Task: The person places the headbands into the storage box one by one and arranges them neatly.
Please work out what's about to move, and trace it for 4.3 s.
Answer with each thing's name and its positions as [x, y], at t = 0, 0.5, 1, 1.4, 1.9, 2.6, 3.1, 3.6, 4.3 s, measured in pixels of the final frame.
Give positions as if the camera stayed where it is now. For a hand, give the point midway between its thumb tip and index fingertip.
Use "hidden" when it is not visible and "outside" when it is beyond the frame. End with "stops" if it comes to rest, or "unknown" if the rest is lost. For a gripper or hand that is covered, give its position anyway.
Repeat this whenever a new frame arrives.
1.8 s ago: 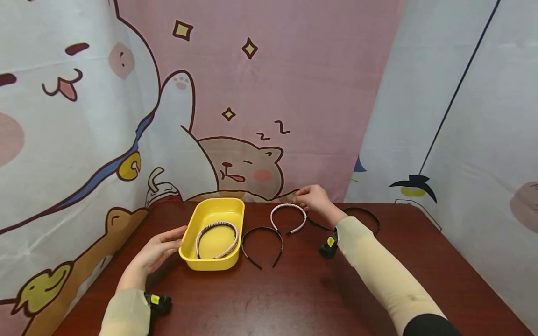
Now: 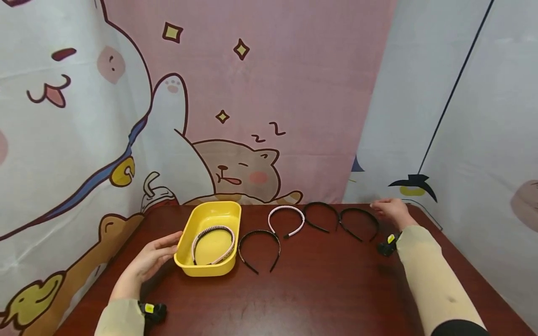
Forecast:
right hand: [379, 205] [387, 214] [384, 215] [380, 218] [380, 220] [380, 220] [377, 225] [380, 224] [384, 214]

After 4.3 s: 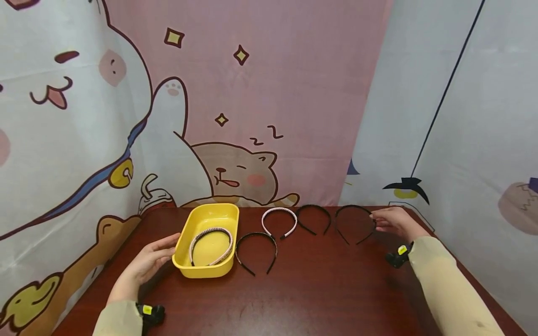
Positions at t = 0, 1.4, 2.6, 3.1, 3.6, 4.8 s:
plain black headband: [355, 223] [327, 216] [301, 215] [292, 212] [282, 209] [252, 210]
right hand: [378, 215] [348, 209] [323, 207] [314, 205] [304, 202] [274, 202]

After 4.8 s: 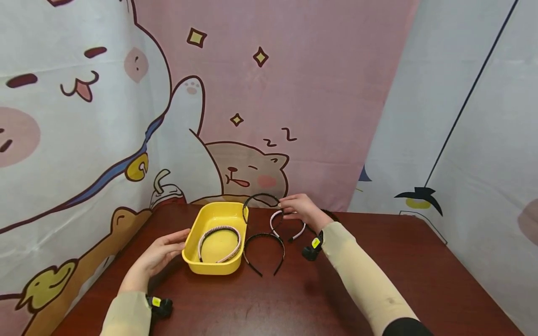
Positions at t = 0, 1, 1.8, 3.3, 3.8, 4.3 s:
plain black headband: [261, 211] [234, 216] [221, 224] [218, 236] [219, 242] [220, 242]
right hand: [285, 204] [257, 207] [243, 214] [238, 227] [240, 228] [252, 221]

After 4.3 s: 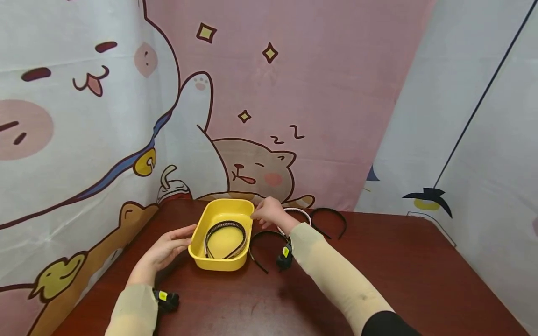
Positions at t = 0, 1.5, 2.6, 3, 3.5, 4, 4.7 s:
right hand: [258, 218] [293, 235] [289, 239] [288, 242] stops

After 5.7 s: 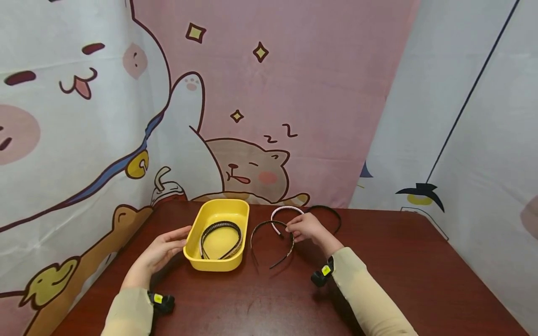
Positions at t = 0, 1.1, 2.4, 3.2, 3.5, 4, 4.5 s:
dark headband with gold decoration: [272, 243] [272, 227] [250, 217] [232, 222] [227, 222] [222, 224] [218, 227]
right hand: [293, 229] [294, 214] [271, 203] [253, 206] [248, 207] [242, 208] [239, 210]

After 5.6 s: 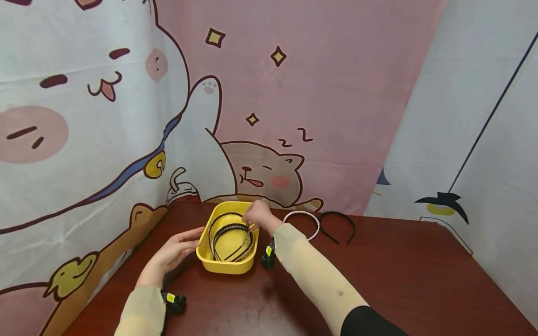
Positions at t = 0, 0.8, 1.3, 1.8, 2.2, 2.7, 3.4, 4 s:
right hand: [249, 222] [253, 224] [251, 224] [254, 218] [274, 213] [313, 209] [345, 206] [357, 212]

